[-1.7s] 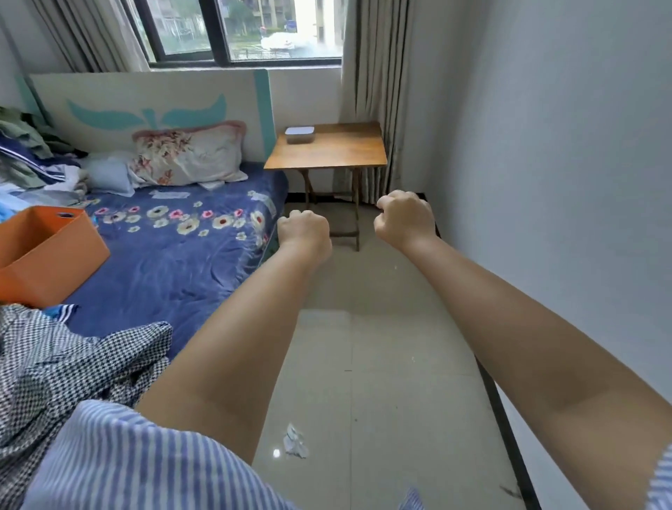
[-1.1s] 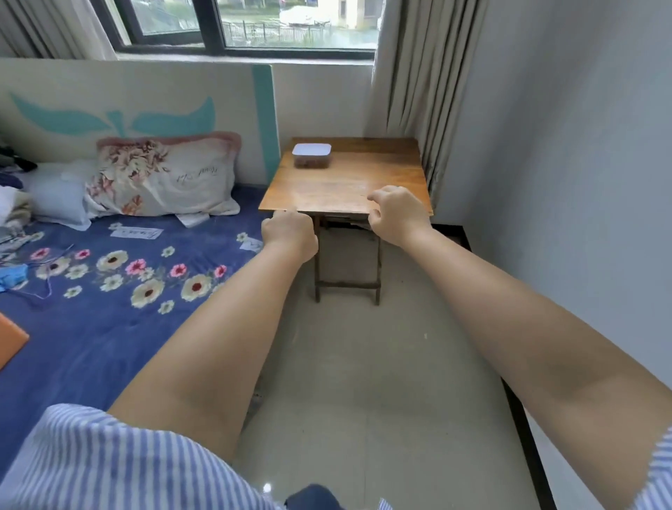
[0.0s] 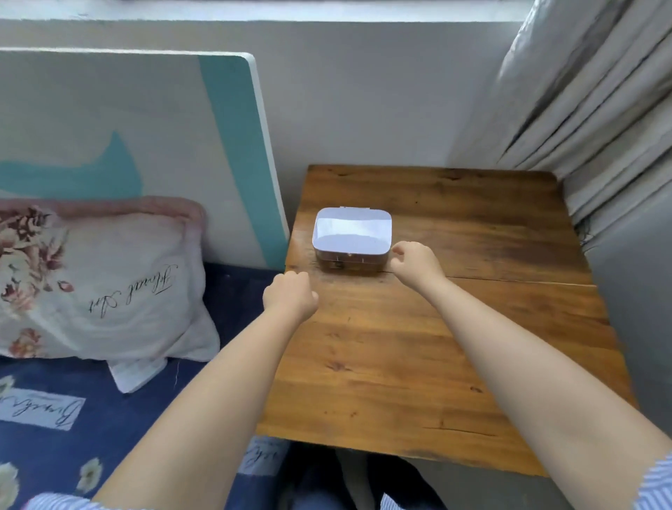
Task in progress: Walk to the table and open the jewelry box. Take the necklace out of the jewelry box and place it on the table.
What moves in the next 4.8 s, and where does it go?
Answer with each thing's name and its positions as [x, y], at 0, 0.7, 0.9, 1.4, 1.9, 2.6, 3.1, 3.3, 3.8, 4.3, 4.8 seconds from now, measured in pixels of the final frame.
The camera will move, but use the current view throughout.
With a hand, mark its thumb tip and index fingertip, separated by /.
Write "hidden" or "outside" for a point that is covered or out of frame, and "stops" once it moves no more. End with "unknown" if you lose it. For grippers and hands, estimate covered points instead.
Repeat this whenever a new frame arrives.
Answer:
clear jewelry box with white lid: [352, 238] [346, 253] [344, 293] [346, 381] [348, 375] [348, 354] [351, 346] stops
silver necklace with round pendant and extender chain: hidden hidden hidden hidden [313, 393] [313, 393] hidden hidden hidden [464, 290] [495, 326]
gold necklace with red pendant: hidden hidden hidden hidden [375, 398] [375, 398] [375, 398] [362, 398] [361, 396] [520, 297] [557, 330]
left hand: [305, 286]/[300, 286] [313, 268]/[314, 253] [305, 311]/[310, 305] [304, 406]/[306, 397] [310, 337]/[302, 332] [302, 383]/[299, 363] [304, 374]/[311, 377] [304, 374]/[311, 377] [319, 361]/[309, 366] [461, 261]/[470, 279] [512, 365]/[506, 364]
right hand: [400, 260]/[395, 250] [377, 275]/[393, 259] [379, 317]/[380, 308] [385, 408]/[389, 396] [398, 340]/[397, 330] [386, 381]/[392, 356] [377, 389]/[372, 390] [376, 390]/[370, 394] [368, 378]/[369, 378] [549, 270]/[538, 266] [573, 368]/[563, 362]

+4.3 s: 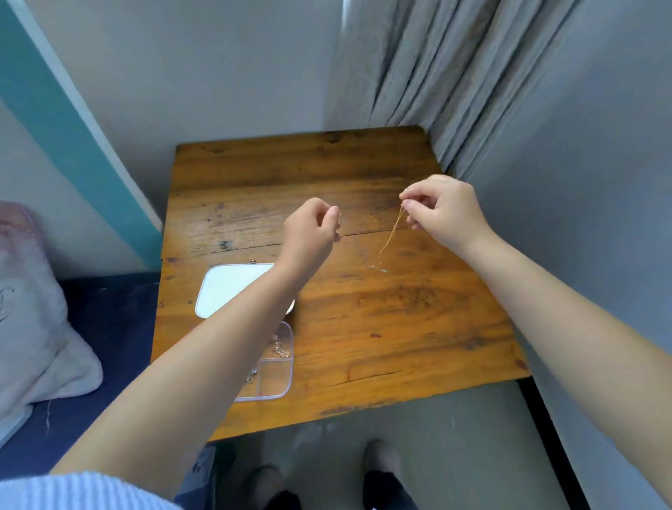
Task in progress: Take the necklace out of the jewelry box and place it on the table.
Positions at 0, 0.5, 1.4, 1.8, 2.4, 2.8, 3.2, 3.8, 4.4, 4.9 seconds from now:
silver necklace with round pendant and extender chain: [337, 233] [391, 269] [403, 309] stops
gold necklace with red pendant: [393, 231] [442, 260] [448, 304] stops
silver necklace with round pendant: [252, 375] [252, 375] [252, 375] [252, 375] [260, 366] [268, 352] [277, 335] [294, 306] [398, 123] [385, 190]
rose gold necklace with flower pendant: [278, 346] [278, 346] [278, 346] [278, 346] [278, 344] [278, 342] [279, 341] [367, 264] [419, 149] [414, 187]
left hand: [330, 205]/[337, 220] [409, 301]/[406, 301] [410, 400]/[410, 383] [256, 390]/[259, 386] [245, 371]/[245, 369] [252, 366]/[255, 364] [250, 363]/[253, 359] [326, 237]/[333, 247] [389, 136]/[390, 137] [385, 229]/[385, 227]
right hand: [407, 196]/[399, 195] [456, 289]/[449, 287] [466, 364]/[458, 356] [334, 369]/[326, 367] [287, 330]/[283, 333] [282, 333]/[276, 332] [285, 330]/[289, 333] [392, 223]/[387, 219] [441, 141]/[438, 136] [423, 224]/[426, 227]

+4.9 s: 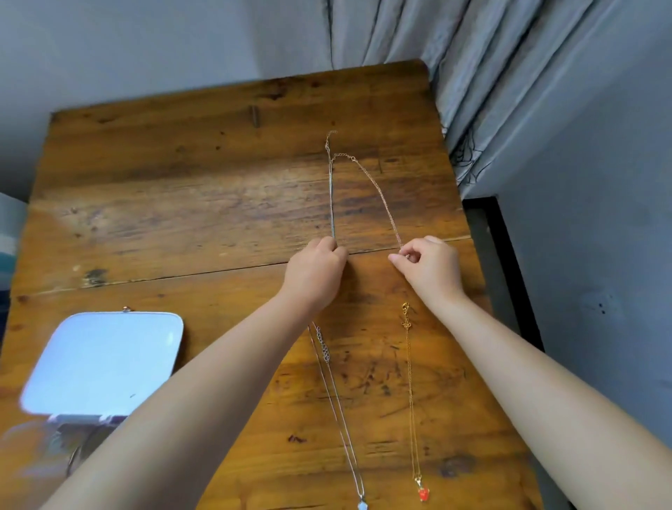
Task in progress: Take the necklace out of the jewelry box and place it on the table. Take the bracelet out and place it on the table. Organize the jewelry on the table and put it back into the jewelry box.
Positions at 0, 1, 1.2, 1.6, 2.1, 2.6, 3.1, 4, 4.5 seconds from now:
silver necklace with round pendant: [332, 195] [331, 221] stops
thin silver necklace with ornate pendant: [57, 442] [57, 442] [57, 442] hidden hidden hidden [113, 341] [283, 224] [285, 235]
gold bangle bracelet: [93, 448] [93, 448] [87, 452] [107, 442] [99, 447] [83, 464] [273, 376] [449, 323] [451, 326]
left hand: [329, 259]/[333, 252] [11, 470]/[27, 472] outside [47, 465]/[51, 453] [29, 440]/[58, 426] [13, 462]/[30, 453] [80, 289]/[49, 316] [294, 279]/[290, 280] [287, 359]/[267, 327]
right hand: [391, 253]/[397, 257] [99, 435]/[103, 421] [58, 493]/[64, 466] [90, 492]/[90, 491] [84, 486]/[91, 481] [66, 484]/[76, 474] [268, 400]/[267, 397] [445, 353]/[443, 343] [414, 396]/[412, 364]

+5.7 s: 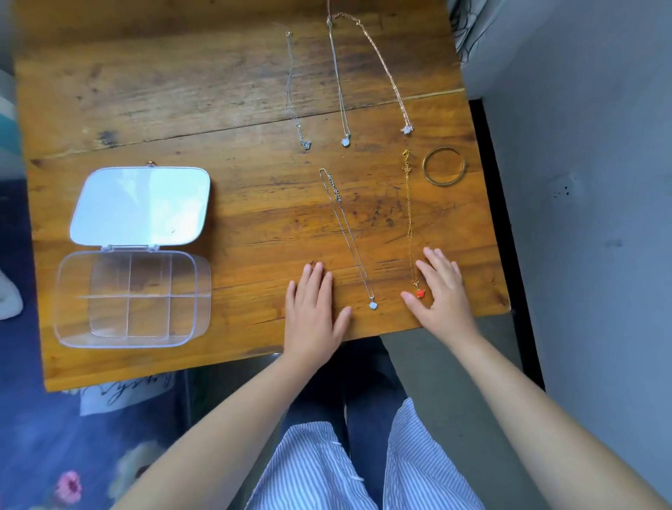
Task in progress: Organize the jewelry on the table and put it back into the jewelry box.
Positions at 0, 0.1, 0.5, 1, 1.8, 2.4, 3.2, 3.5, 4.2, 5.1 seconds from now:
gold necklace with red pendant: [410, 224] [410, 224] [408, 223] [407, 180] [244, 167] [81, 254] [50, 236] [14, 221] hidden hidden
thin silver necklace with ornate pendant: [292, 95] [292, 95] [292, 95] [290, 82] [85, 171] outside outside outside [111, 274] [101, 276]
left hand: [344, 311]/[323, 278] [347, 326]/[324, 303] [311, 265]/[306, 238] [289, 145]/[296, 138] [87, 174]/[55, 198] outside outside outside [65, 314]/[50, 305] [282, 179]/[277, 170]
right hand: [405, 293]/[415, 266] [408, 307]/[414, 285] [440, 323]/[425, 311] [402, 204]/[389, 208] [216, 155]/[182, 154] [45, 242]/outside [29, 222]/outside outside [140, 271]/[138, 268] [413, 187]/[418, 172]

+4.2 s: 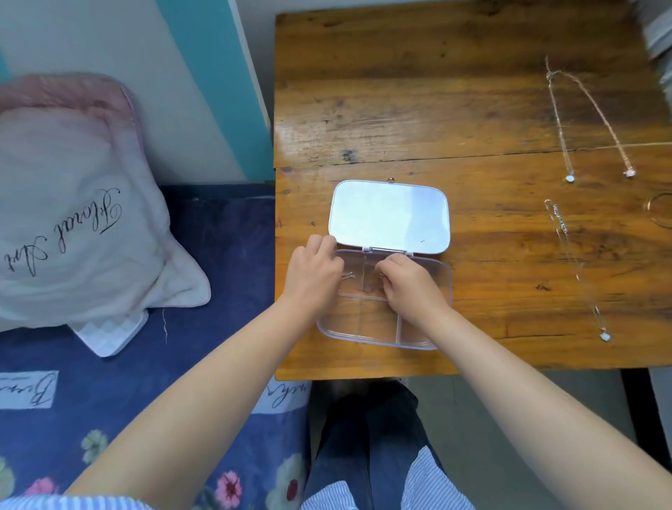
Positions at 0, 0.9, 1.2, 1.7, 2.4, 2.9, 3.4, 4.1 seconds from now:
silver necklace with round pendant: [559, 123] [559, 123] [559, 123] [558, 125] [565, 180] [414, 312] [333, 315] hidden
gold bangle bracelet: [662, 209] [662, 209] [663, 214] [647, 219] [616, 196] [486, 285] [420, 279] [421, 286]
left hand: [317, 307]/[321, 296] [542, 206]/[526, 197] [593, 181]/[558, 178] [550, 184]/[534, 187] [557, 171]/[618, 178] [386, 276]/[414, 296] [308, 282]/[310, 296] [338, 318]/[340, 299]
right hand: [392, 275]/[382, 273] outside/[670, 212] outside/[670, 202] outside/[671, 196] [638, 186]/[652, 188] [497, 279]/[507, 291] [427, 274]/[422, 283] [427, 272]/[434, 284]

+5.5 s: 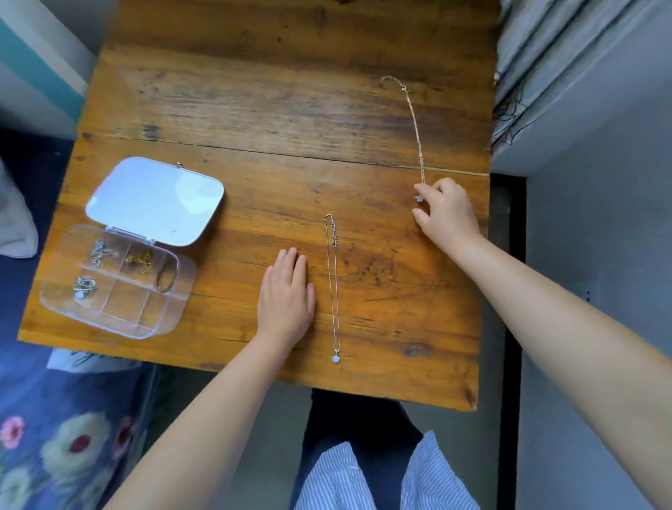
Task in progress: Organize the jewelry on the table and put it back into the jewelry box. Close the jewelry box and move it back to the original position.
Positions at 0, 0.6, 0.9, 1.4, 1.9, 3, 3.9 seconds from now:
clear jewelry box with white lid: [136, 244] [136, 244] [136, 244] [136, 244] [136, 244] [137, 248] [112, 255]
rose gold necklace with flower pendant: [416, 135] [422, 166] [389, 172] [146, 259] [13, 303] [117, 308] hidden
left hand: [308, 284]/[298, 258] [308, 283]/[297, 250] [283, 285]/[272, 262] [47, 296]/[54, 281] [44, 285]/[57, 281] [51, 288]/[65, 254] [72, 270]/[69, 256]
right hand: [418, 204]/[421, 183] [457, 205]/[444, 208] [388, 219]/[372, 216] [141, 233]/[94, 227] outside [197, 227]/[225, 224] [144, 279]/[156, 249]

